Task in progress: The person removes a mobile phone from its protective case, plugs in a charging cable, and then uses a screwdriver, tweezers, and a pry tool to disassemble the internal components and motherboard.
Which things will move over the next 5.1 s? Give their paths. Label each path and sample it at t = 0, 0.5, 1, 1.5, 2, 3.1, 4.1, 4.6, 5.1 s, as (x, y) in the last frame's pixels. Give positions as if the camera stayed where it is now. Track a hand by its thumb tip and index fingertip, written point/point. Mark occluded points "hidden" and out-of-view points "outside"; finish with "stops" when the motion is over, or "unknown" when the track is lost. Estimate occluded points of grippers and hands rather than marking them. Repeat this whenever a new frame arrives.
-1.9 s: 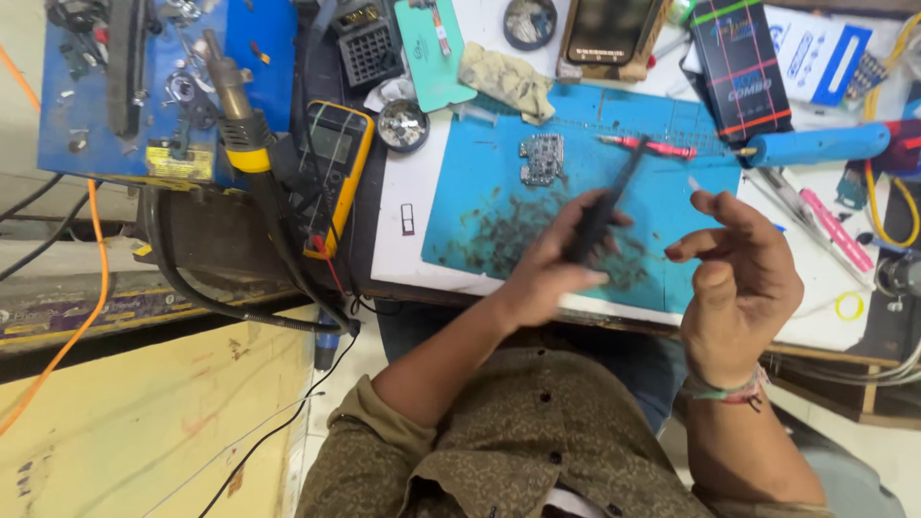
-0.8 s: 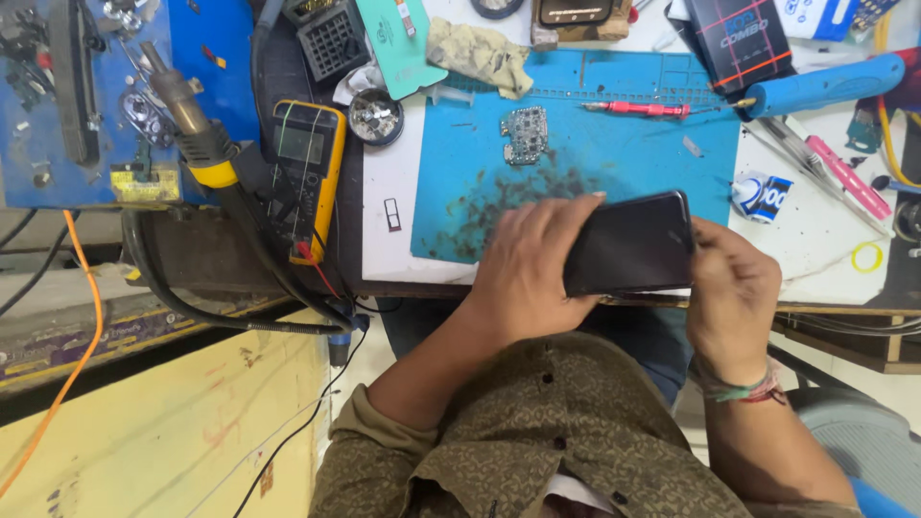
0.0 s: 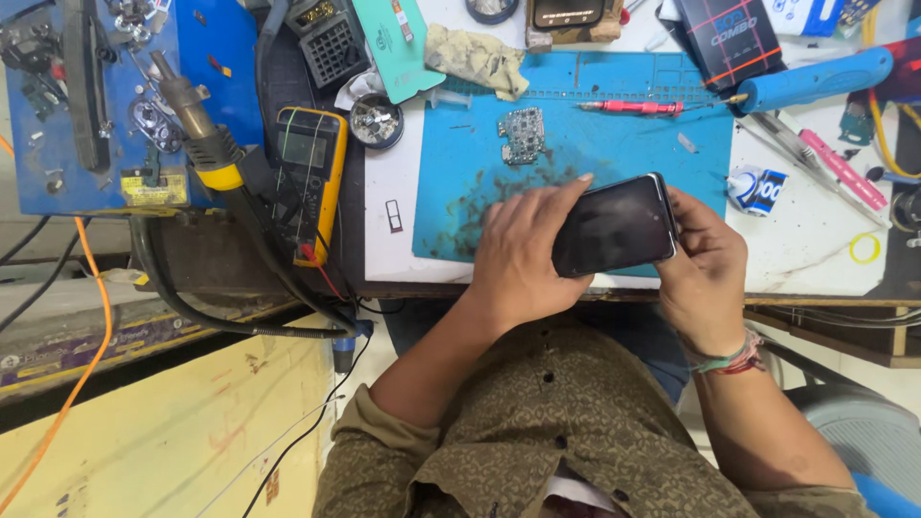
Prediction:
dark blue smartphone: (610, 227) (485, 187) (479, 217) (504, 208) (524, 202) (529, 225) (609, 331) (489, 233) (497, 235)
black phone case: (616, 230) (646, 188) (650, 167) stops
white charging cable: hidden hidden hidden hidden (913, 311) (737, 394) (601, 278) (609, 279) (567, 289)
phone back cover: hidden (485, 187) (479, 217) (504, 208) (524, 202) (529, 225) (501, 230) (489, 233) (497, 235)
left hand: (593, 269)/(585, 173) (426, 183)/(514, 123) (393, 181)/(514, 152) (436, 169)/(531, 152) (458, 160)/(555, 152) (493, 190)/(566, 178) (601, 389)/(648, 345) (438, 197)/(493, 174) (424, 205)/(487, 175)
right hand: (646, 225)/(649, 189) (703, 192)/(723, 160) (627, 355)/(631, 351) (725, 334)/(738, 318) (886, 317)/(904, 317) (717, 393)/(712, 418) (681, 311)/(647, 293) (624, 283)/(616, 266) (570, 297)/(564, 279)

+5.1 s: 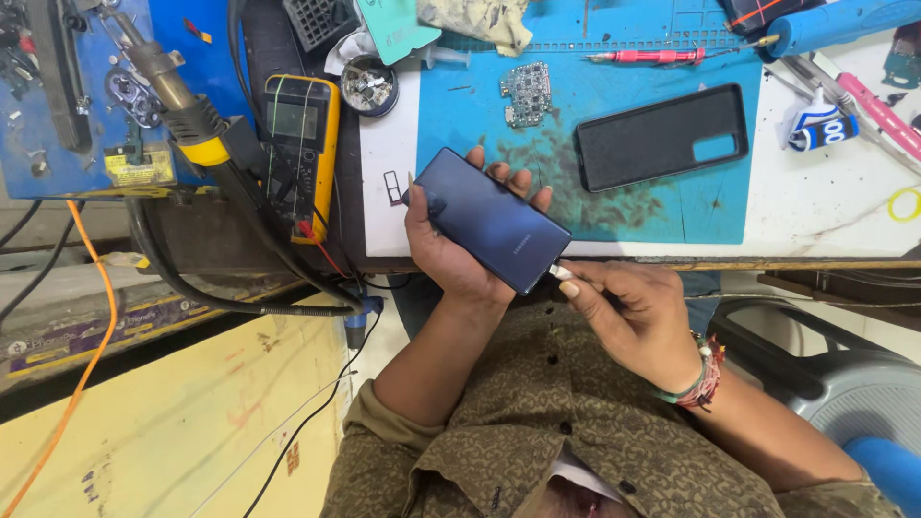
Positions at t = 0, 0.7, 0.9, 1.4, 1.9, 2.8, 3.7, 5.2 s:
dark blue smartphone: (491, 220) (489, 219) (486, 216) (509, 218) (518, 163) (515, 162) (509, 162) (515, 151)
white charging cable: (567, 276) (575, 279) (571, 279) (584, 277) (597, 274) (570, 260) (559, 255) (551, 243)
phone back cover: (491, 220) (489, 219) (486, 216) (509, 215) hidden hidden hidden hidden
left hand: (411, 190)/(478, 155) (433, 199)/(486, 159) (422, 193)/(484, 156) (463, 187)/(501, 164) (518, 154)/(542, 122) (454, 157)/(541, 117) (426, 158)/(539, 120) (440, 142)/(551, 123)
right hand: (569, 285)/(563, 265) (564, 286)/(568, 261) (570, 295)/(581, 267) (558, 284)/(570, 235) (601, 203)/(609, 181) (563, 262)/(585, 259) (558, 258)/(574, 258) (548, 255)/(571, 246)

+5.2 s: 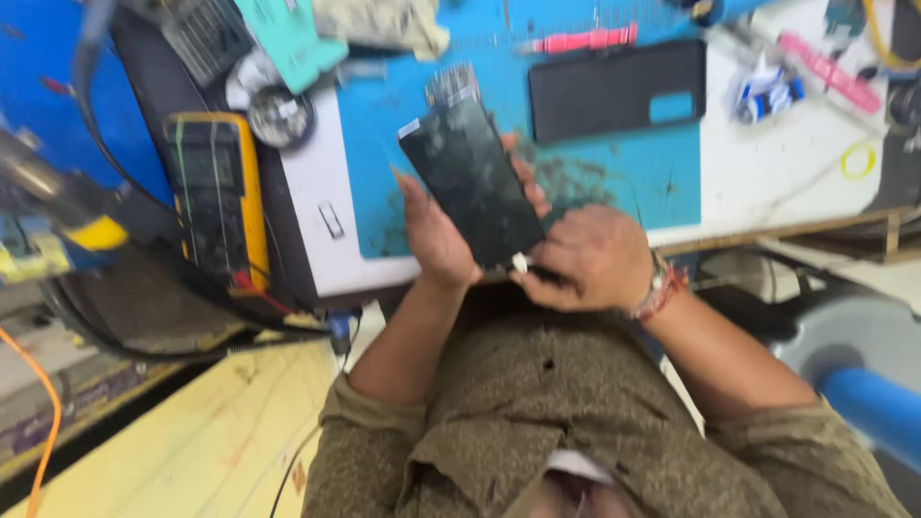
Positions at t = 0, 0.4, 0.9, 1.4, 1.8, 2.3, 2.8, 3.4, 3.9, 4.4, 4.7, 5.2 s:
dark blue smartphone: (472, 183) (478, 195) (463, 204) (462, 210) (458, 206) (460, 211) (458, 201) (466, 208) (466, 212) stops
white charging cable: (524, 266) (527, 279) (523, 288) (524, 294) (520, 291) (517, 289) (519, 282) stops
left hand: (392, 186)/(504, 147) (404, 193)/(513, 151) (387, 210)/(493, 156) (387, 220)/(489, 159) (369, 208)/(490, 156) (402, 202)/(492, 187) (361, 193)/(488, 169) (380, 194)/(494, 181) (382, 200)/(492, 178) (384, 202)/(494, 184) stops
right hand: (522, 279)/(543, 268) (525, 284)/(542, 278) (519, 286)/(538, 281) (521, 293)/(537, 286) (515, 295)/(537, 287) (511, 293)/(535, 282) (516, 288)/(541, 274) stops

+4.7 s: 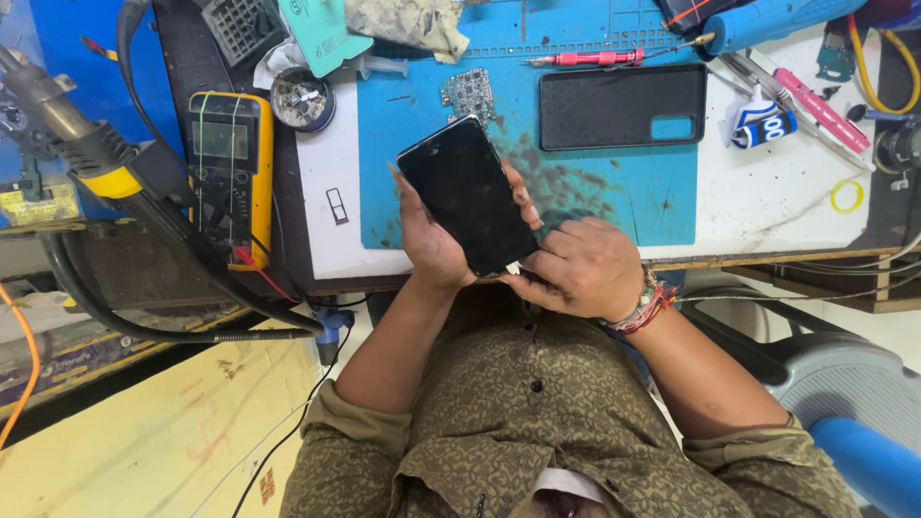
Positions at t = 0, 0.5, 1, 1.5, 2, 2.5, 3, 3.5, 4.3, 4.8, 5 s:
dark blue smartphone: (466, 197) (466, 198) (464, 196) (486, 221) (530, 212) (544, 201) (548, 198) (555, 199) (552, 200) (553, 198) (532, 200)
phone back cover: hidden hidden hidden hidden (529, 212) (545, 202) (549, 197) (555, 197) (551, 198) (555, 197) (559, 226)
left hand: (388, 175)/(497, 170) (385, 178)/(496, 171) (377, 184)/(490, 171) (442, 229)/(513, 184) (523, 259)/(504, 180) (519, 248)/(501, 177) (518, 249)/(503, 169) (520, 250)/(508, 158) (530, 245)/(531, 161) (523, 242)/(523, 166) (529, 252)/(525, 221)
right hand: (510, 275)/(535, 267) (510, 275)/(535, 265) (516, 269)/(533, 262) (540, 265)/(548, 222) (584, 242)/(585, 207) (583, 241)/(597, 166) (581, 237)/(598, 162) (585, 239)/(606, 171) (583, 236)/(599, 156) (587, 236)/(599, 161) (595, 251)/(609, 218)

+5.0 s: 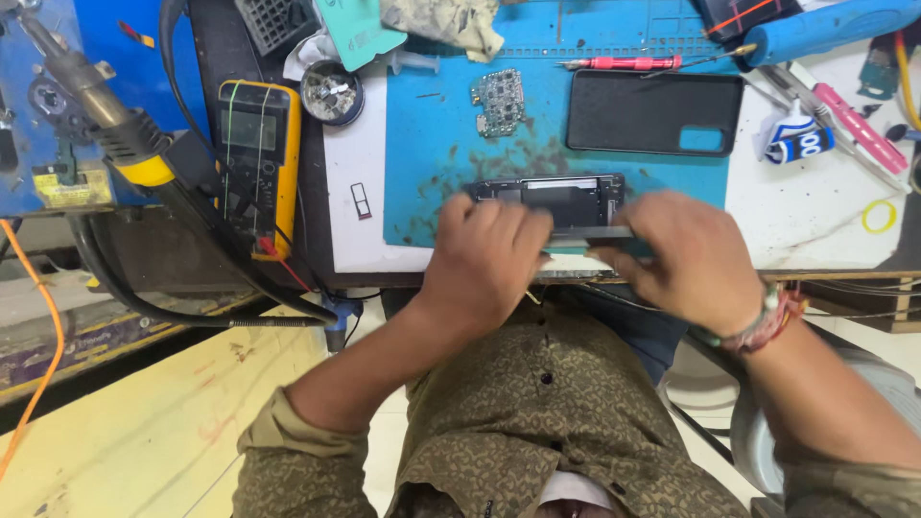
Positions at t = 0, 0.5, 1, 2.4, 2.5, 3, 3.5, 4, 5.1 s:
phone back cover: (573, 235) (532, 275) (425, 90) (413, 105) stops
red precision screwdriver: (623, 63) (623, 63) (623, 63) (595, 67) (602, 62) (625, 69) (653, 78) (598, 140) (521, 152)
left hand: (540, 259)/(539, 228) (479, 297)/(478, 295) (466, 169)/(429, 128) (517, 249)/(484, 156) (516, 248)/(484, 156) (518, 248)/(485, 157) (517, 246)/(483, 155) (515, 250)/(478, 154) (514, 248)/(474, 151)
right hand: (606, 261)/(622, 229) (616, 269)/(639, 260) (599, 264)/(611, 263) (630, 80)/(624, 61) (631, 82)/(632, 68) (729, 19)/(708, 36) (653, 101)/(654, 96) (593, 152)/(645, 108) (530, 150)/(532, 127)

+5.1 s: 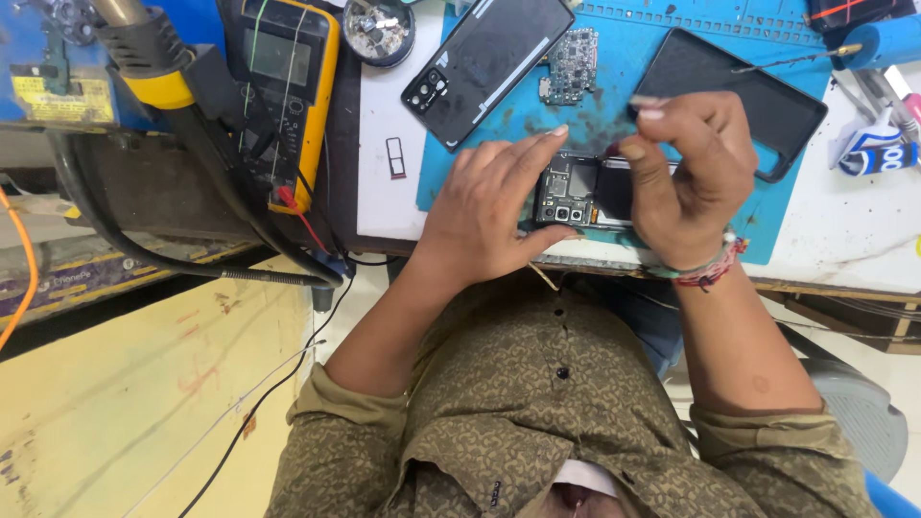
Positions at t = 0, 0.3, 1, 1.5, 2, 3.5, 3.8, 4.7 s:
dark blue smartphone: (610, 193) (608, 195) (608, 196) (618, 191) (620, 191) (581, 199) (581, 199) (619, 199)
red precision screwdriver: (627, 137) (624, 139) (623, 136) (624, 133) (631, 130) (625, 131) (579, 132) (578, 134)
left hand: (576, 238)/(558, 127) (576, 241)/(557, 128) (577, 242)/(559, 131) (578, 238)/(562, 127) (576, 238)/(563, 128) (537, 158)/(533, 153) (548, 138)/(546, 129) (559, 221)/(554, 109)
right hand: (627, 136)/(639, 110) (628, 137)/(634, 113) (629, 134)/(631, 107) (631, 131)/(631, 109) (636, 133)/(634, 106) (629, 137)/(658, 104) (581, 153)/(588, 137) (585, 140)/(579, 117)

